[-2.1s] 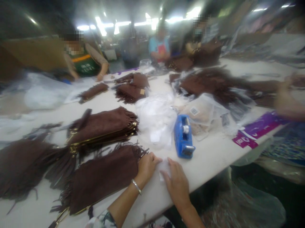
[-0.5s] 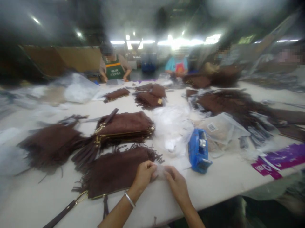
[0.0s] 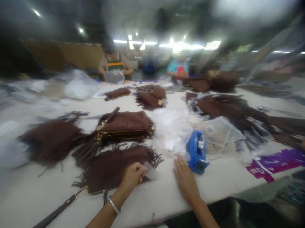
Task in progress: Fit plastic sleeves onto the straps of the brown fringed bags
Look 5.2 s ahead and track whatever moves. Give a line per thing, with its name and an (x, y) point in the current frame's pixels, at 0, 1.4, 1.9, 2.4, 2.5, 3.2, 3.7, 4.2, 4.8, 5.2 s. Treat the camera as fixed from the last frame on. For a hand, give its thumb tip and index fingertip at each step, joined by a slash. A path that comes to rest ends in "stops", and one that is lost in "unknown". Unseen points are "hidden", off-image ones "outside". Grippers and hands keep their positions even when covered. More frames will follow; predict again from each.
clear plastic sleeve: (151, 171) outside outside outside outside outside (88, 225) (91, 221) (91, 214) (91, 217)
left hand: (147, 167)/(144, 173) outside outside outside outside (81, 226)/outside (89, 208)/(93, 218) (94, 199)/(94, 209) (95, 205)/(96, 202) (92, 210)/(97, 201)
right hand: (176, 170)/(175, 161) (109, 202)/(112, 205) (99, 203)/(103, 208) (87, 207)/(92, 218) (87, 207)/(92, 218) (88, 208)/(97, 215) (100, 203)/(99, 199) (102, 206)/(100, 200) (105, 200)/(105, 203) (103, 202)/(103, 201)

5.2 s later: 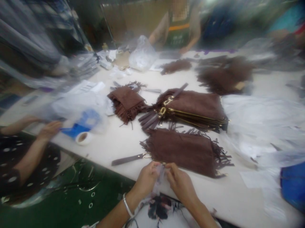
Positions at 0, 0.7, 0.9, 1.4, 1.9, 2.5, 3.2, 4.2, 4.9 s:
clear plastic sleeve: (159, 176) (162, 174) (163, 174) (166, 175) (166, 174) (164, 174) (164, 175) (164, 176) (162, 178)
left hand: (161, 172)/(162, 167) (161, 173)/(163, 162) (162, 171)/(162, 163) (166, 170)/(162, 170) (165, 166)/(163, 167) (163, 166)/(165, 170) stops
right hand: (168, 171)/(166, 169) (168, 170)/(166, 171) (169, 169)/(167, 169) (170, 165)/(168, 166) (172, 168)/(170, 174) (168, 166)/(167, 172) stops

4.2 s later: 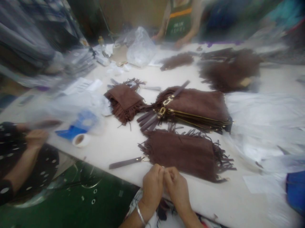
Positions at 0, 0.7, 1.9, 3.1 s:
clear plastic sleeve: (163, 182) (161, 184) (161, 185) (161, 188)
left hand: (162, 169)/(165, 175) (162, 171)/(161, 172) (163, 173)/(161, 173) (166, 177)/(163, 176)

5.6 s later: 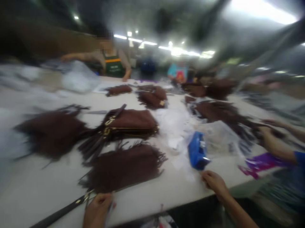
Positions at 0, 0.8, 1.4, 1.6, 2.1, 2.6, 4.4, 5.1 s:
clear plastic sleeve: hidden (104, 212) (107, 210) (107, 210) (109, 212) (108, 211) (111, 203) (112, 205)
right hand: (199, 172)/(202, 177) (116, 194)/(110, 197) (117, 194)/(109, 186) (118, 193)/(111, 183) (118, 195)/(112, 187) (119, 194)/(112, 189) (117, 202)/(109, 200) (110, 204)/(108, 201)

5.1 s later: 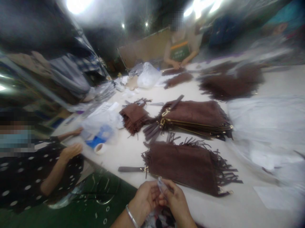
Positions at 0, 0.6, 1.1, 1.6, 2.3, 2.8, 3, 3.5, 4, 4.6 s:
clear plastic sleeve: (163, 187) (162, 189) (162, 194) (163, 193) (155, 196) (152, 195) (151, 193) (150, 197) (150, 201) (152, 207)
brown fringed bag: (181, 166) (180, 167) (177, 167) (176, 166) (178, 166) (178, 166) (178, 165) (175, 166) (173, 169) (176, 169)
left hand: (160, 183)/(162, 184) (162, 185)/(162, 187) (162, 186)/(159, 194) (162, 188)/(163, 191) (159, 185)/(160, 192) (159, 186)/(159, 192) (158, 185)/(159, 191) (158, 185)/(159, 193) (155, 187)/(157, 198) (146, 213)/(149, 210)
right hand: (160, 185)/(159, 181) (161, 186)/(163, 183) (160, 188)/(161, 185) (162, 189)/(167, 191) (165, 204)/(161, 197) (168, 195)/(160, 185) (164, 191)/(161, 188) (160, 187)/(158, 188) (163, 185)/(156, 184) (169, 181)/(165, 178)

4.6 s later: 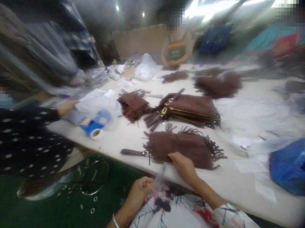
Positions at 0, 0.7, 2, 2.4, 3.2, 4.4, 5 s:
clear plastic sleeve: (158, 180) (162, 178) (164, 179) (164, 177) (166, 176) (168, 176) (169, 177)
left hand: (153, 184)/(154, 183) (160, 182)/(160, 191) (165, 165)/(167, 169) (165, 165)/(166, 168) (170, 164)/(168, 168) (169, 163)/(167, 167) (169, 163)/(166, 165)
right hand: (173, 158)/(169, 157) (173, 159)/(169, 157) (168, 169)/(168, 177) (168, 164)/(168, 172) (169, 162)/(170, 171) (167, 187)/(169, 193) (173, 189)/(173, 190)

